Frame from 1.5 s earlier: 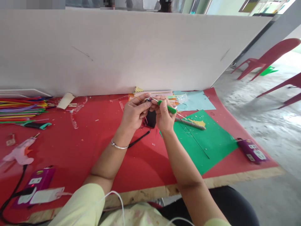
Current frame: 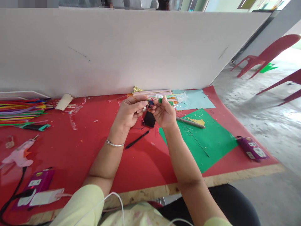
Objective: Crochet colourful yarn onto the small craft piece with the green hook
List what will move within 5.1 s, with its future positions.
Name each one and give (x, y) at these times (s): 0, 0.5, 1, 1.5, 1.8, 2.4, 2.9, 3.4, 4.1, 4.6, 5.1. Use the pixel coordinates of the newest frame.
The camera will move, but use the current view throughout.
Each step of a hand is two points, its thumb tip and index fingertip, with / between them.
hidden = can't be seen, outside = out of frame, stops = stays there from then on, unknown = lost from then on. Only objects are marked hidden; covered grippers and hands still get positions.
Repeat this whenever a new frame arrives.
green-handled crochet hook: (166, 102) (167, 102) (167, 104) (167, 103) (167, 103) (167, 104) (183, 109) (188, 108) (187, 111) (187, 112) (186, 110)
multicoloured crocheted yarn strip: (150, 104) (150, 105) (150, 106) (150, 105) (150, 105) (150, 104) (159, 109) (162, 106) (163, 109) (163, 109) (162, 107)
left hand: (148, 104)/(147, 99) (147, 103)/(146, 99) (145, 103)/(145, 98) (144, 103)/(144, 97) (144, 103)/(144, 97) (144, 102)/(143, 97) (152, 109)/(151, 102) (158, 108)/(153, 100) (158, 108)/(153, 101) (158, 107)/(153, 100) (157, 103)/(152, 98)
right hand: (162, 93)/(155, 101) (162, 93)/(156, 102) (161, 94)/(157, 102) (161, 93)/(156, 102) (161, 95)/(157, 103) (161, 96)/(154, 102) (179, 96)/(167, 104) (185, 97)/(169, 104) (182, 102)/(168, 104) (179, 102)/(166, 104) (177, 100)/(165, 104)

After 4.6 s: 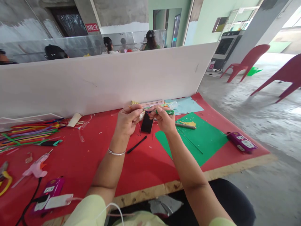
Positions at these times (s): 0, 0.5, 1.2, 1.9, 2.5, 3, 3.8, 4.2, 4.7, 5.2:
green-handled crochet hook: (165, 112) (165, 111) (161, 108) (160, 108) (161, 110) (159, 113) (152, 120) (153, 117) (157, 113) (154, 116)
multicoloured crocheted yarn strip: (148, 112) (148, 111) (146, 109) (145, 110) (145, 110) (144, 110) (142, 109) stops
right hand: (157, 106)/(151, 109) (156, 105)/(151, 109) (155, 103)/(150, 106) (153, 105)/(148, 108) (151, 106)/(147, 112) (149, 108)/(145, 113) (144, 114)/(141, 113) (145, 113)/(141, 111) (148, 109)/(143, 109) (146, 110)/(142, 113)

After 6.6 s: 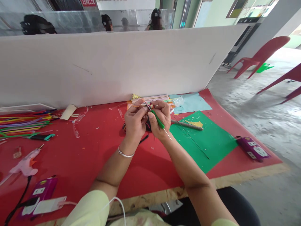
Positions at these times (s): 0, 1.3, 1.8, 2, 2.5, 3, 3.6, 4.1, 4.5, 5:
green-handled crochet hook: (158, 119) (166, 118) (167, 113) (165, 112) (163, 118) (163, 118) (164, 117) (165, 116) (163, 117) (163, 119)
left hand: (149, 106)/(144, 101) (143, 110)/(143, 106) (148, 111)/(149, 106) (148, 108)/(146, 100) (149, 107)/(147, 102) (148, 107)/(146, 100) (145, 108)/(145, 102) (147, 108)/(148, 102) (148, 109)/(148, 103) (146, 110)/(145, 104)
right hand: (150, 115)/(146, 115) (154, 118)/(149, 114) (159, 110)/(151, 117) (157, 108)/(148, 112) (155, 112)/(147, 113) (157, 111)/(149, 111) (155, 115)/(150, 109) (157, 115)/(150, 113) (156, 115)/(149, 112) (154, 118)/(150, 110)

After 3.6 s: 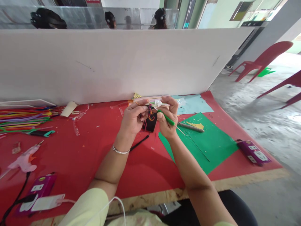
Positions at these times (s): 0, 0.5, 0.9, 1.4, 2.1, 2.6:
green-handled crochet hook: (166, 118) (167, 117) (166, 118) (165, 120) (167, 120) (173, 117)
multicoloured crocheted yarn strip: (151, 113) (153, 114) (153, 116) (152, 116) (149, 116) (148, 123)
left hand: (148, 108)/(148, 102) (150, 108)/(151, 102) (151, 109)/(151, 103) (149, 110)/(148, 104) (144, 110)/(144, 106) (146, 117)/(150, 115)
right hand: (158, 115)/(152, 110) (160, 116)/(152, 113) (159, 115)/(151, 112) (156, 118)/(152, 110) (156, 120)/(152, 111) (164, 116)/(157, 121)

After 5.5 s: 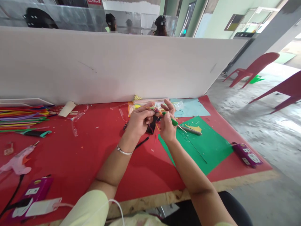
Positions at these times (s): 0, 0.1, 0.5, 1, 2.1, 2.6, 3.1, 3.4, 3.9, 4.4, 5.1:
green-handled crochet hook: (171, 119) (172, 120) (173, 122) (171, 122) (172, 129) (179, 123) (168, 113) (170, 112) (160, 102) (148, 92) (149, 94)
multicoloured crocheted yarn strip: (156, 117) (157, 117) (157, 118) (157, 118) (154, 121) (154, 127) (151, 118) (154, 119) (150, 112) (147, 104) (153, 102)
left hand: (156, 113)/(155, 105) (156, 114)/(156, 105) (156, 115)/(157, 106) (158, 113)/(156, 105) (153, 116)/(156, 108) (154, 121)/(157, 117) (154, 113)/(152, 105) (154, 109)/(152, 106) (145, 101)/(143, 102) (134, 94)/(132, 99) (136, 94)/(134, 99)
right hand: (166, 114)/(156, 111) (166, 115)/(156, 114) (166, 119)/(160, 115) (165, 119)/(158, 115) (163, 126)/(159, 119) (170, 121)/(162, 126) (161, 108)/(153, 109) (162, 106)/(154, 109) (150, 114)/(152, 116) (160, 112)/(155, 110) (174, 108)/(180, 96)

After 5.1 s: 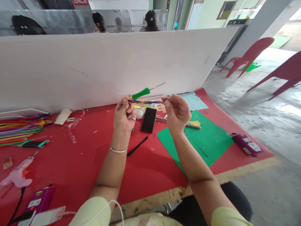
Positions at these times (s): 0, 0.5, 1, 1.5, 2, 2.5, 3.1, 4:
green-handled crochet hook: (141, 94) (136, 92) (127, 93) (141, 95) (137, 96) (120, 98) (132, 96) (157, 108)
multicoloured crocheted yarn strip: (146, 102) (147, 100) (144, 100) (146, 104) (144, 106) (142, 101) (144, 108) (147, 115)
left hand: (128, 95)/(127, 100) (125, 96)/(124, 101) (121, 96)/(116, 100) (127, 96)/(126, 100) (129, 97)/(127, 100) (118, 95)/(115, 99) (126, 96)/(125, 98) (141, 100)/(138, 104)
right hand: (168, 105)/(173, 93) (167, 100)/(171, 96) (165, 100)/(167, 96) (165, 101)/(166, 96) (160, 104)/(162, 98) (163, 101)/(165, 98) (161, 105)/(161, 102) (155, 113)/(152, 103)

